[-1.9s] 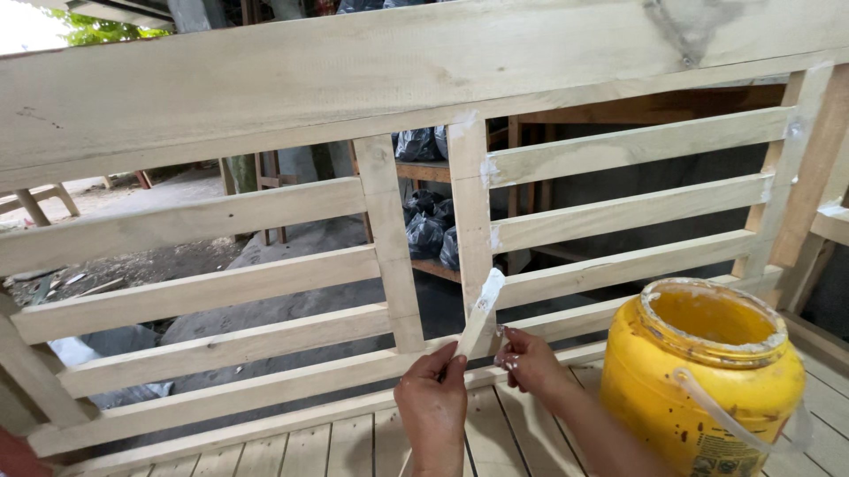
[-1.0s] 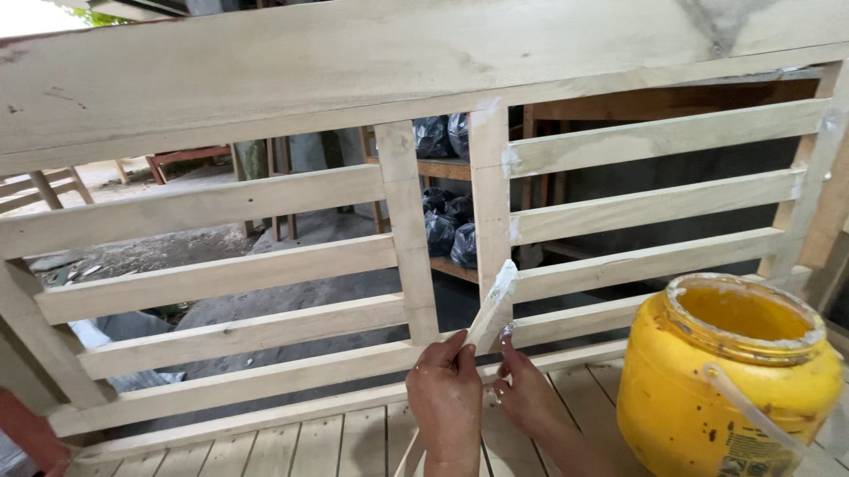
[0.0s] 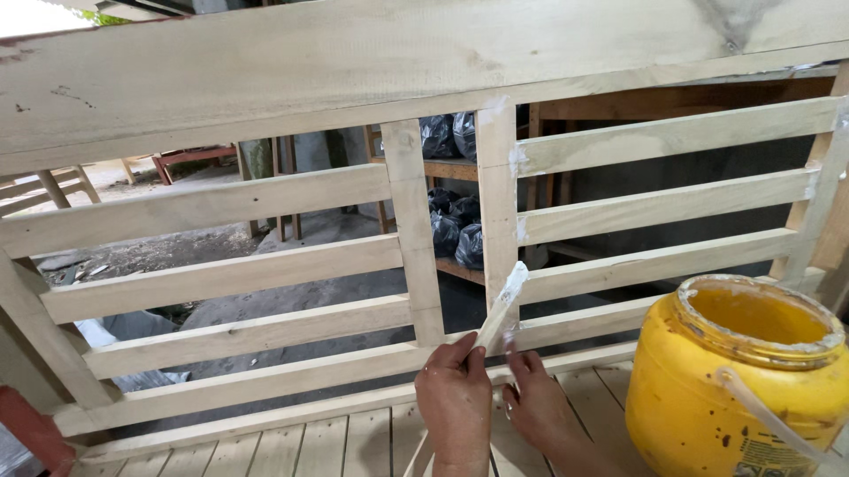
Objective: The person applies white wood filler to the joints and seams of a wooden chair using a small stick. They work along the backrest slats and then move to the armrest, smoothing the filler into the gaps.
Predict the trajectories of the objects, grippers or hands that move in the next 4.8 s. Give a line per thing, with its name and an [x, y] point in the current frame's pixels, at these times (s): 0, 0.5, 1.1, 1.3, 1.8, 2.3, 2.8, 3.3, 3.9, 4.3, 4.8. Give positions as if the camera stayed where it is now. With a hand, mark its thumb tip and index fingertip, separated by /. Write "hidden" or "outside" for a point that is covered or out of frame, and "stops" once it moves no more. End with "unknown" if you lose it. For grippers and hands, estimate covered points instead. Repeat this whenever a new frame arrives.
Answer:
left hand: [478, 350]/[472, 332] [472, 352]/[467, 336] [480, 354]/[478, 343] [491, 359]/[484, 328] [498, 345]/[494, 319] [486, 343]/[487, 319] [491, 343]/[488, 317] [485, 342]/[486, 320] stops
right hand: [505, 388]/[510, 338] [514, 360]/[518, 330] [535, 324]/[535, 294] [525, 326]/[523, 300] [542, 352]/[537, 324] [525, 376]/[521, 334] [503, 369]/[496, 344] [504, 379]/[501, 335] [522, 384]/[522, 341] [500, 385]/[498, 343] [508, 377]/[519, 337]

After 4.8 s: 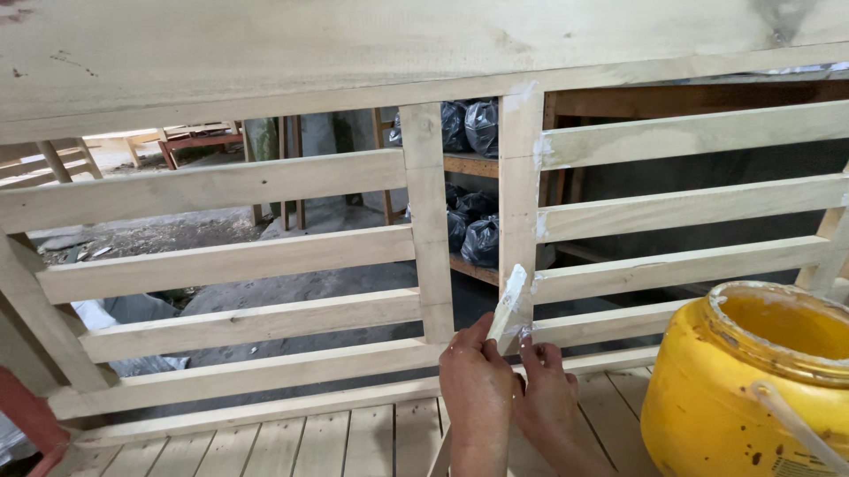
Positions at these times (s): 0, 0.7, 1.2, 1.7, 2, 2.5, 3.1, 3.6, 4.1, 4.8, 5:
thin wooden filler stick: [504, 310] [505, 311] [499, 310] [494, 312] [498, 311] [497, 312] [494, 311] [489, 310] [485, 310] [444, 330] [451, 336]
left hand: [489, 344]/[491, 315] [489, 343]/[492, 316] [480, 341]/[486, 315] [478, 342]/[480, 317] [484, 341]/[484, 315] [479, 342]/[485, 316] [474, 345]/[478, 320] [473, 342]/[476, 317] [469, 344]/[468, 316] [428, 356]/[425, 335] [437, 362]/[436, 346]
right hand: [512, 377]/[525, 336] [528, 381]/[534, 336] [501, 375]/[499, 332] [520, 391]/[501, 346] [504, 382]/[498, 350] [489, 374]/[493, 363] [491, 380]/[493, 347] [489, 375]/[489, 348] [506, 389]/[504, 364] [484, 337]/[471, 333] [483, 350]/[474, 324]

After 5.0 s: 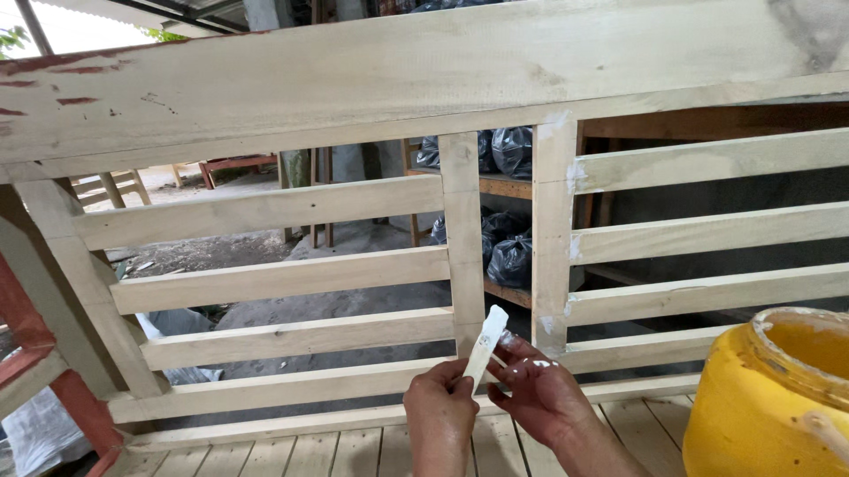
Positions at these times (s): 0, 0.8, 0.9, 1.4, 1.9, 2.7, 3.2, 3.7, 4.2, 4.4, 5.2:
thin wooden filler stick: [480, 355] [487, 350] [489, 349] [469, 342] [471, 340] [471, 339] [468, 339] [471, 338] [477, 338] stops
left hand: [467, 381]/[466, 365] [469, 378]/[470, 367] [469, 378]/[470, 366] [453, 369]/[451, 350] [455, 369]/[453, 349] [456, 367]/[452, 349] [453, 368]/[450, 350] [458, 368]/[454, 349] [462, 368]/[461, 350] [461, 368]/[457, 351] [462, 361]/[456, 341]
right hand: [513, 371]/[503, 344] [518, 355]/[507, 317] [520, 346]/[507, 310] [511, 380]/[498, 349] [511, 377]/[491, 349] [503, 406]/[486, 362] [489, 423]/[476, 371] [488, 422]/[475, 374] [477, 430]/[490, 368] [447, 420]/[453, 377] [450, 419]/[457, 396]

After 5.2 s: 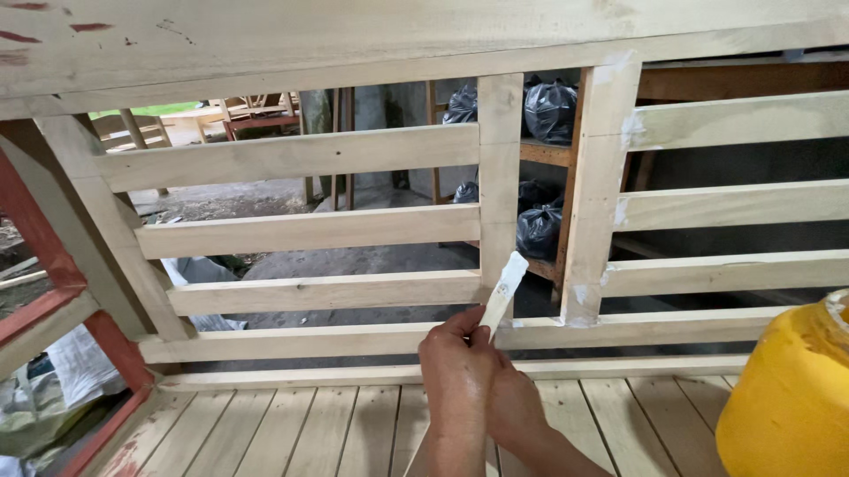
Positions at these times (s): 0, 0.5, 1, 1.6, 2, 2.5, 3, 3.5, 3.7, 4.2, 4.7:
thin wooden filler stick: [499, 299] [508, 300] [498, 299] [494, 298] [492, 301] [472, 294] [460, 291] [465, 292] stops
left hand: [483, 328]/[479, 308] [493, 325]/[491, 304] [483, 325]/[480, 306] [479, 324]/[477, 306] [479, 326]/[476, 307] [457, 324]/[452, 300] [448, 324]/[445, 306] [453, 322]/[449, 304] stops
right hand: [467, 385]/[475, 362] [475, 382]/[489, 349] [495, 382]/[514, 325] [516, 381]/[527, 328] [541, 382]/[568, 330] [520, 360]/[531, 309] [506, 337]/[487, 278] [512, 343]/[497, 294] [506, 337]/[494, 286] [494, 339]/[486, 288] [501, 330]/[489, 286]

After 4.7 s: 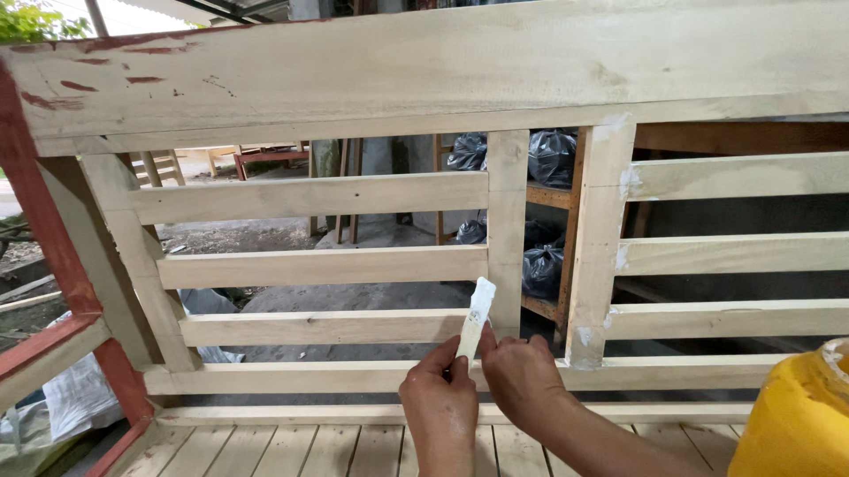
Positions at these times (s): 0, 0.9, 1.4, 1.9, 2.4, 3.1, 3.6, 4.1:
thin wooden filler stick: [472, 329] [481, 328] [471, 328] [460, 329] stops
left hand: [461, 362]/[459, 339] [468, 358]/[463, 335] [459, 361]/[454, 335] [449, 358]/[441, 335] [444, 360]/[436, 335] [447, 356]/[439, 335] [441, 363]/[434, 342] [445, 365]/[439, 343]
right hand: [505, 370]/[493, 325] [518, 383]/[499, 339] [493, 364]/[490, 324] [491, 339]/[494, 304] [507, 311]/[493, 248] [506, 308]/[491, 271] [519, 313]/[491, 259] [501, 312]/[485, 251]

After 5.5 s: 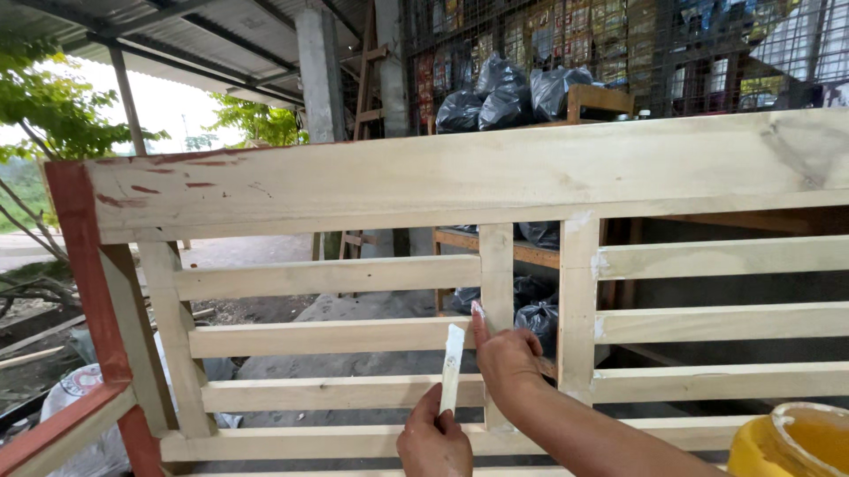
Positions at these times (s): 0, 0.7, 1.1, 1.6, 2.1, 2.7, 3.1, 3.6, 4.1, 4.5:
thin wooden filler stick: [451, 376] [446, 376] [443, 379] [445, 375] [451, 375] [494, 366] [637, 396] [773, 415] [608, 356] [665, 313]
left hand: [445, 413]/[436, 380] [440, 418]/[433, 391] [437, 419]/[430, 391] [439, 415]/[433, 387] [445, 414]/[439, 384] [486, 407]/[480, 376] [615, 438]/[616, 416] [738, 459]/[742, 427] [756, 429]/[738, 417] [775, 425]/[763, 412]
right hand: [505, 363]/[480, 310] [497, 367]/[474, 316] [489, 359]/[479, 315] [490, 361]/[482, 310] [494, 375]/[486, 318] [535, 420]/[521, 367] [711, 460]/[688, 420] outside outside outside

